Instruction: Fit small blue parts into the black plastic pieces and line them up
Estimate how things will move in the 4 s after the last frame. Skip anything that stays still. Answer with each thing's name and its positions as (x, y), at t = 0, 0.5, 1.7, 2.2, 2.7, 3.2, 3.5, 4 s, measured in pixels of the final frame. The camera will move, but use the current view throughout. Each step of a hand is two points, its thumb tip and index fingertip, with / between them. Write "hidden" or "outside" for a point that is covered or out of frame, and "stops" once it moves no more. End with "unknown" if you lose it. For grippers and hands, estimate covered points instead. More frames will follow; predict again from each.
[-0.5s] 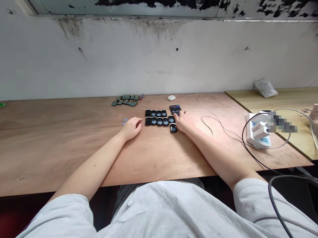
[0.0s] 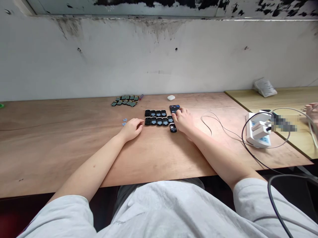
black plastic piece: (170, 120) (170, 120) (170, 120) (170, 120) (170, 120) (168, 124) (165, 127) (162, 132)
black plastic piece: (173, 128) hidden (130, 117) (136, 116) (144, 112) (148, 113) stops
left hand: (142, 125)/(145, 123) (142, 125)/(145, 123) (125, 116)/(128, 117) (139, 119)/(139, 119) (145, 114)/(146, 113) (147, 116)/(147, 114) (148, 124)/(149, 120) (154, 136)/(158, 133)
right hand: (173, 114)/(175, 115) (162, 126)/(165, 131) (161, 133)/(156, 131) (161, 133)/(157, 133) (160, 133)/(157, 133) (165, 122)/(164, 121) (165, 122)/(166, 123) (161, 135)/(161, 137)

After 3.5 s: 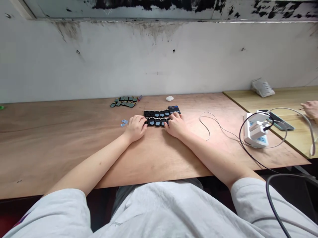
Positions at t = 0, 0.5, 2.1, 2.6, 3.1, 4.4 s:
black plastic piece: (163, 127) (160, 132) (125, 117) (123, 116) (126, 116) (142, 123)
left hand: (146, 124)/(147, 121) (152, 136)/(156, 134) (123, 117)/(124, 116) (126, 116)/(124, 116) (129, 116)/(127, 116) (143, 126)/(145, 123)
right hand: (163, 122)/(164, 123) (159, 136)/(159, 138) (157, 132)/(154, 133) (158, 131)/(155, 133) (159, 131)/(156, 133) (161, 126)/(160, 128)

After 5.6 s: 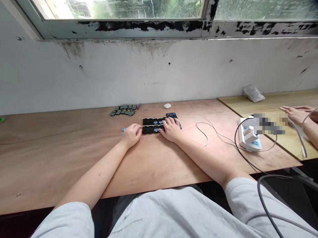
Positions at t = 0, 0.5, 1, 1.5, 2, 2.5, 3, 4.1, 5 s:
black plastic piece: (166, 120) (166, 120) (162, 127) (158, 135) (154, 144) (149, 134) (130, 126) (141, 122) (146, 122)
left hand: (141, 130)/(143, 127) (133, 127)/(135, 126) (134, 128)/(136, 127) (134, 129)/(137, 128) (151, 145)/(153, 138) (147, 136)/(149, 134) (128, 122)/(129, 125) (143, 124)/(142, 123) (141, 126)/(141, 122)
right hand: (160, 129)/(163, 123) (158, 129)/(162, 122) (160, 131)/(165, 129) (159, 132)/(163, 133) (156, 147)/(151, 144) (158, 140)/(153, 138) (159, 140)/(155, 142) (158, 141)/(156, 143) (162, 129)/(166, 127)

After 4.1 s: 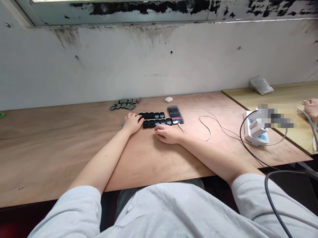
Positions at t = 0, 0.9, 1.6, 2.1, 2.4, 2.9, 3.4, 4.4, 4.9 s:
black plastic piece: (168, 122) hidden hidden (151, 136) (143, 128) (129, 121) (132, 122) (145, 125) (145, 125)
left hand: (143, 119)/(142, 117) (141, 120)/(141, 117) (153, 140)/(156, 139) (153, 138)/(154, 135) (142, 127)/(145, 127) (123, 119)/(124, 119) (130, 120)/(131, 119) (144, 130)/(148, 126) (145, 129)/(145, 124)
right hand: (158, 136)/(156, 137) (163, 123)/(166, 121) (156, 136)/(158, 140) (158, 139)/(152, 137) (160, 133)/(154, 130) (160, 133)/(156, 133) (160, 133)/(156, 134) (159, 132)/(157, 133) (171, 127)/(177, 111)

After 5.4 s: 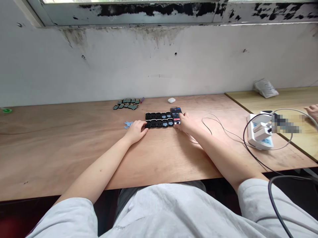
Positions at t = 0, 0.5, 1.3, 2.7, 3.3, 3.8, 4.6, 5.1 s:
black plastic piece: (168, 115) (169, 115) (170, 128) (149, 124) (134, 121) (136, 117) (144, 115) (145, 115)
left hand: (147, 129)/(148, 124) (148, 128)/(148, 124) (137, 125)/(138, 123) (146, 128)/(148, 123) (129, 118)/(131, 119) (136, 120)/(137, 119) (146, 119)/(147, 118) (148, 120)/(148, 118)
right hand: (175, 125)/(178, 119) (168, 127)/(168, 117) (163, 132)/(165, 123) (163, 137)/(156, 130) (163, 136)/(158, 133) (163, 136)/(159, 134) (163, 135)/(159, 133) (165, 126)/(168, 127)

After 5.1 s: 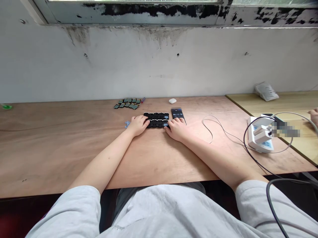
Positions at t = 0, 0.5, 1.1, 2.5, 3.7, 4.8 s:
black plastic piece: hidden hidden hidden (135, 117) (144, 124) (149, 124)
left hand: (148, 121)/(149, 119) (149, 123)/(151, 119) (154, 135)/(154, 135) (132, 117)/(134, 119) (143, 129)/(146, 128) (145, 129)/(148, 124)
right hand: (165, 127)/(168, 128) (166, 128)/(168, 128) (166, 127)/(170, 130) (165, 136)/(162, 137) (164, 133)/(162, 135) (163, 129)/(166, 120)

